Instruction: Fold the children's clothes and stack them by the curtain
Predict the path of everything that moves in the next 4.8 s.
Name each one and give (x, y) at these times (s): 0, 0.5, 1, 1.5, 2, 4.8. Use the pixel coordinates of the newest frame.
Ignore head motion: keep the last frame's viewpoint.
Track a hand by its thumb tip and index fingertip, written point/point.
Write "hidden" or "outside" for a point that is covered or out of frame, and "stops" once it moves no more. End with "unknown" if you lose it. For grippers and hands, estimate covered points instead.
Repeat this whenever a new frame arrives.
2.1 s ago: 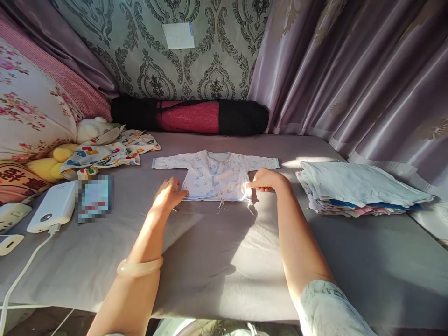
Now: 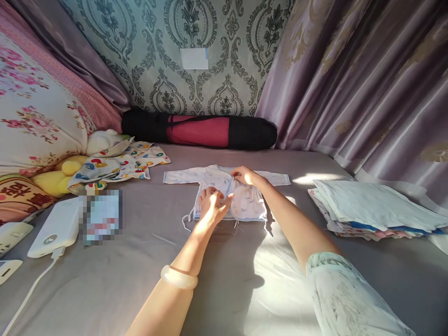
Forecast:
left hand: (230, 196)/(223, 199) (231, 203)/(224, 206) (226, 202)/(224, 205) (224, 204)/(223, 201) (235, 208)/(231, 196) (194, 197)/(188, 205)
right hand: (236, 178)/(231, 177) (235, 181)/(234, 179) (236, 176)/(233, 176) (235, 178)/(233, 179) (234, 183)/(234, 175) (225, 250)/(221, 228)

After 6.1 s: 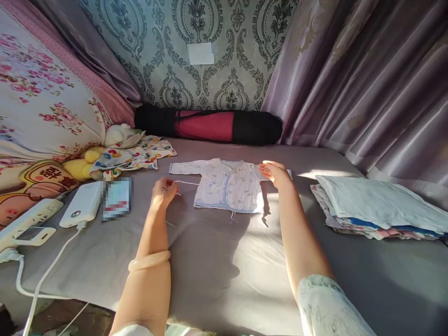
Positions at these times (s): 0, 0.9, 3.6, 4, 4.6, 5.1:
right hand: (264, 164)/(263, 162) (284, 174)/(285, 173) (235, 168)/(232, 165) (243, 170)/(245, 164) (246, 173)/(250, 168) (234, 168)/(238, 162)

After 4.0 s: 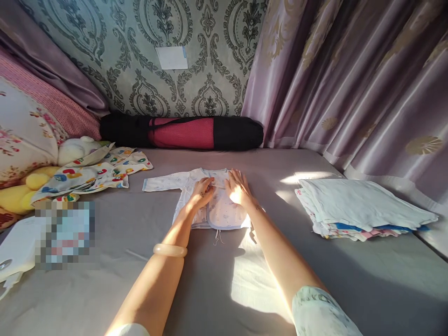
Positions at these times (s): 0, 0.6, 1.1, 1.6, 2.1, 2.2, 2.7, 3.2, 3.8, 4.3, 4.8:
left hand: (211, 188)/(216, 179) (211, 188)/(211, 184) (197, 181)/(196, 175) (164, 178)/(163, 176) (155, 181)/(150, 180) (154, 181)/(147, 181) (152, 184)/(146, 184) (146, 173)/(145, 172) (167, 159)/(167, 161) (198, 164)/(200, 165) (186, 165)/(191, 164)
right hand: (226, 180)/(228, 172) (230, 182)/(234, 175) (216, 179)/(222, 171) (195, 183)/(203, 174) (196, 182)/(202, 176) (196, 181)/(200, 176) (186, 182)/(189, 173) (186, 183)/(188, 174) (180, 180)/(186, 173) (219, 172)/(214, 172) unknown

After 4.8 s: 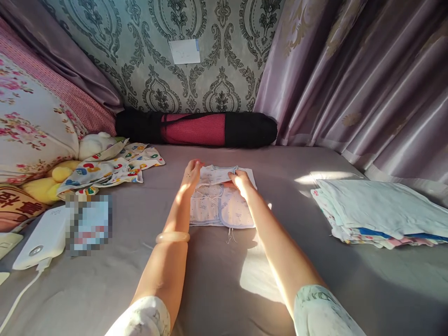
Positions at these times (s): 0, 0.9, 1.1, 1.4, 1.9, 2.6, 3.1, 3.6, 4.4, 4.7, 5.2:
white baby shirt with blue trim: (223, 197) (225, 196) (225, 196) (225, 196) (225, 196) (225, 196) (225, 196) (224, 195) (225, 201) (225, 198) (226, 185)
left hand: (198, 162)/(202, 161) (217, 175)/(219, 167) (219, 178)/(219, 170) (220, 179)/(219, 172) (218, 175)/(213, 169) (215, 175)/(208, 168) (214, 177)/(207, 171) (201, 187)/(196, 182) (189, 232)/(199, 217) (192, 216)/(197, 211) (196, 184)/(200, 181)

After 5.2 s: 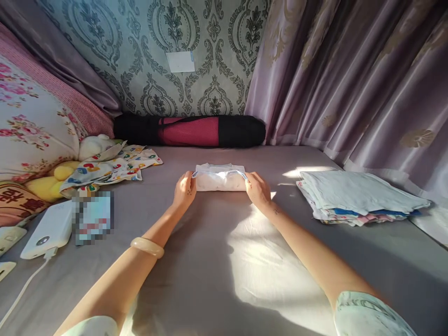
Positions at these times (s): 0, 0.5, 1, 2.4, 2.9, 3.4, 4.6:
left hand: (193, 178)/(197, 177) (197, 169)/(199, 168) (197, 168)/(196, 170) (196, 164)/(193, 169) (216, 171)/(217, 166) (217, 173)/(214, 168) (208, 170)/(204, 164)
right hand: (249, 181)/(242, 178) (246, 172)/(239, 170) (244, 169)/(245, 169) (246, 165)/(246, 168) (220, 171)/(218, 166) (221, 174)/(218, 168) (232, 170)/(236, 164)

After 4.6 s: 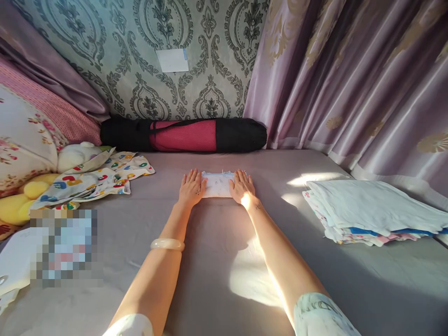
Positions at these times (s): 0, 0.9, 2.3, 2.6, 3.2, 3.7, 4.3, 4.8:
left hand: (204, 180)/(200, 173) (213, 184)/(210, 178) (214, 183)/(215, 176) (208, 184)/(208, 178) (193, 172)/(197, 169) (185, 174)/(189, 173) (181, 175)/(186, 172) (197, 177)/(201, 172)
right hand: (231, 180)/(235, 172) (225, 183)/(226, 176) (220, 182)/(218, 175) (212, 183)/(212, 176) (202, 182)/(204, 174) (200, 183)/(203, 176) (187, 186)/(191, 176) (208, 180)/(209, 171)

